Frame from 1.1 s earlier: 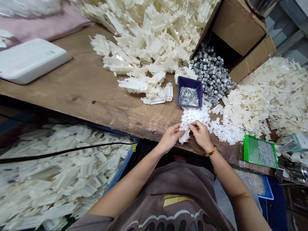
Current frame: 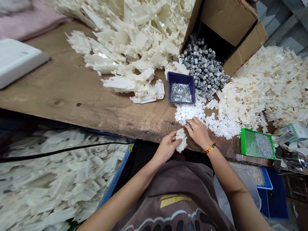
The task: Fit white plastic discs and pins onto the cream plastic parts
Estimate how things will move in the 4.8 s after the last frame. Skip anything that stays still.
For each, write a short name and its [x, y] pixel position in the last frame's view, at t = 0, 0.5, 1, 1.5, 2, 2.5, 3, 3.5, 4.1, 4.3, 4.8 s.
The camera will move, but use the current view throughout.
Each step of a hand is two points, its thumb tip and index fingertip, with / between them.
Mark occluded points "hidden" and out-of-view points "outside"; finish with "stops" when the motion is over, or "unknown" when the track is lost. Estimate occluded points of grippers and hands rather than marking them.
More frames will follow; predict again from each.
cream plastic housing: [181, 140] [180, 139] [180, 140] [180, 138] [182, 140] [181, 139] [182, 140] [192, 140] [194, 136] [193, 134] [193, 130]
left hand: [186, 139]/[185, 132] [184, 138]/[183, 130] [184, 138]/[183, 131] [183, 137]/[182, 132] [186, 138]/[184, 131] [186, 138]/[184, 130] [186, 139]/[185, 131] [197, 139]/[197, 131] [195, 135]/[197, 125] [195, 134]/[196, 123] [198, 130]/[197, 123]
right hand: [186, 125]/[186, 123] [184, 126]/[185, 128] [186, 131]/[187, 134] [189, 126]/[188, 128] [191, 125]/[190, 126] [189, 126]/[189, 126] [184, 133]/[185, 136] [207, 128]/[207, 129] [199, 127]/[200, 128] [196, 125]/[200, 124] [201, 94]/[197, 93]

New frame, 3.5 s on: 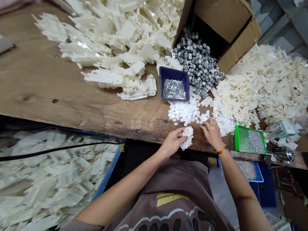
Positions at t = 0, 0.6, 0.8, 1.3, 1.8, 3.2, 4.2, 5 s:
cream plastic housing: [187, 138] [189, 134] [188, 132] [188, 128] [189, 122] [191, 124] [190, 124] [185, 129]
cream plastic cover plate: hidden hidden hidden hidden hidden [216, 94] [192, 123] [187, 125]
left hand: [191, 137]/[191, 129] [190, 133]/[192, 123] [189, 132]/[191, 121] [192, 127]/[191, 120] [197, 126]/[192, 118] [195, 127]/[193, 116] [191, 128]/[190, 113] [191, 137]/[192, 120]
right hand: [202, 126]/[201, 126] [193, 125]/[195, 125] [190, 122]/[194, 122] [196, 91]/[192, 90] [189, 116]/[193, 117] [208, 107]/[208, 101] [191, 131]/[190, 121] [187, 128]/[193, 131]

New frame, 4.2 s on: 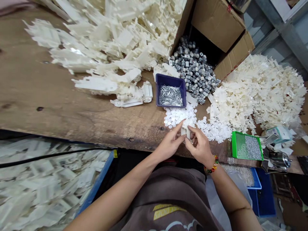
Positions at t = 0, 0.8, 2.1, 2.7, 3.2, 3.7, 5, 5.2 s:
cream plastic housing: [186, 132] [181, 137] [173, 138] [125, 174] hidden hidden hidden hidden
cream plastic housing: hidden hidden hidden hidden [144, 81] [154, 130] [164, 129] [164, 130]
cream plastic cover plate: [188, 131] [182, 133] [174, 135] [131, 169] hidden hidden hidden hidden
left hand: [187, 135]/[186, 120] [186, 146]/[188, 128] [177, 146]/[177, 128] [127, 177]/[136, 157] [96, 182]/[107, 165] [162, 128]/[162, 125] [167, 126]/[169, 122] [166, 127]/[168, 123]
right hand: [186, 139]/[186, 129] [182, 136]/[189, 139] [181, 139]/[179, 134] [152, 118]/[151, 117] [142, 80]/[142, 82] [173, 97]/[173, 99] [167, 115]/[170, 118] [167, 117]/[168, 120]

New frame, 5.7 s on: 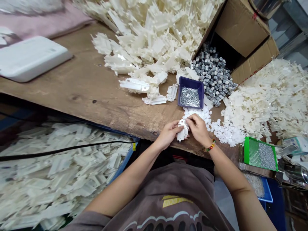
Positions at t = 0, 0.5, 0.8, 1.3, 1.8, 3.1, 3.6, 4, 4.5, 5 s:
cream plastic housing: [182, 130] [183, 129] [183, 130] [183, 130] [180, 137] [184, 143] [183, 140] [190, 137] stops
left hand: [186, 127]/[187, 123] [186, 127]/[187, 123] [187, 127]/[187, 123] [187, 128]/[187, 122] [185, 137]/[185, 129] [186, 143]/[192, 132] [186, 140]/[190, 131] [194, 137]/[193, 130] [196, 139]/[195, 129] [195, 140]/[195, 129]
right hand: [188, 119]/[188, 122] [189, 122]/[189, 124] [188, 122]/[189, 125] [188, 123]/[189, 128] [188, 129]/[188, 132] [180, 150]/[180, 151] [186, 141]/[186, 144] [199, 133]/[198, 134] [197, 131]/[196, 132] [197, 131]/[196, 132]

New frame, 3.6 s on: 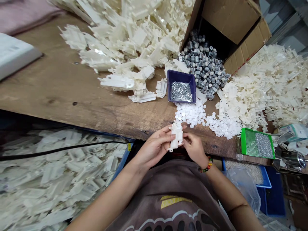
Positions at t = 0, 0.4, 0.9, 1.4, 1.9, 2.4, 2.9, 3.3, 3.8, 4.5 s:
cream plastic housing: [176, 136] [184, 132] [186, 132] [185, 133] [185, 133] [185, 134] [200, 139] [202, 138] [198, 137] [198, 125]
left hand: [178, 136]/[182, 125] [188, 132]/[187, 125] [190, 134]/[189, 124] [190, 135]/[189, 124] [190, 134]/[189, 124] [190, 135]/[190, 124] [204, 141]/[204, 132] [205, 140]/[207, 129] [203, 137]/[204, 126] [202, 127]/[200, 118]
right hand: [180, 136]/[181, 140] [194, 128]/[193, 129] [191, 126]/[190, 127] [191, 126]/[190, 127] [191, 127]/[190, 128] [189, 127]/[189, 128] [217, 130]/[216, 131] [210, 128]/[208, 129] [203, 127]/[200, 128] [207, 103]/[206, 102]

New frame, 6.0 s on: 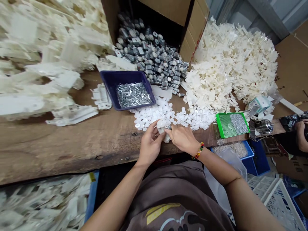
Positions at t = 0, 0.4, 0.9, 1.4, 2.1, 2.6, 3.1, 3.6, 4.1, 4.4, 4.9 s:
cream plastic housing: [164, 129] [169, 131] [166, 126] [166, 126] [159, 130] [159, 133] [159, 130] [160, 129] [158, 137] [159, 140] [147, 136]
cream plastic cover plate: hidden [193, 95] [169, 119] [167, 124] [160, 127] [158, 128] [167, 130] [163, 128] [160, 133] [161, 136] [149, 133]
left hand: [168, 131]/[163, 121] [172, 131]/[171, 123] [169, 127]/[170, 118] [167, 127]/[164, 115] [166, 130]/[162, 120] [158, 127]/[162, 122] [159, 128]/[161, 119] [163, 132]/[159, 118] [165, 140]/[164, 125] [166, 141]/[165, 126] [152, 145]/[153, 127]
right hand: [166, 129]/[172, 132] [194, 99]/[195, 96] [179, 122]/[172, 121] [167, 136]/[166, 125] [156, 144]/[163, 127] [155, 143]/[158, 129] [166, 128]/[167, 123] [160, 134]/[161, 124] [161, 131]/[164, 129] [160, 133]/[167, 134] [145, 139]/[156, 138]

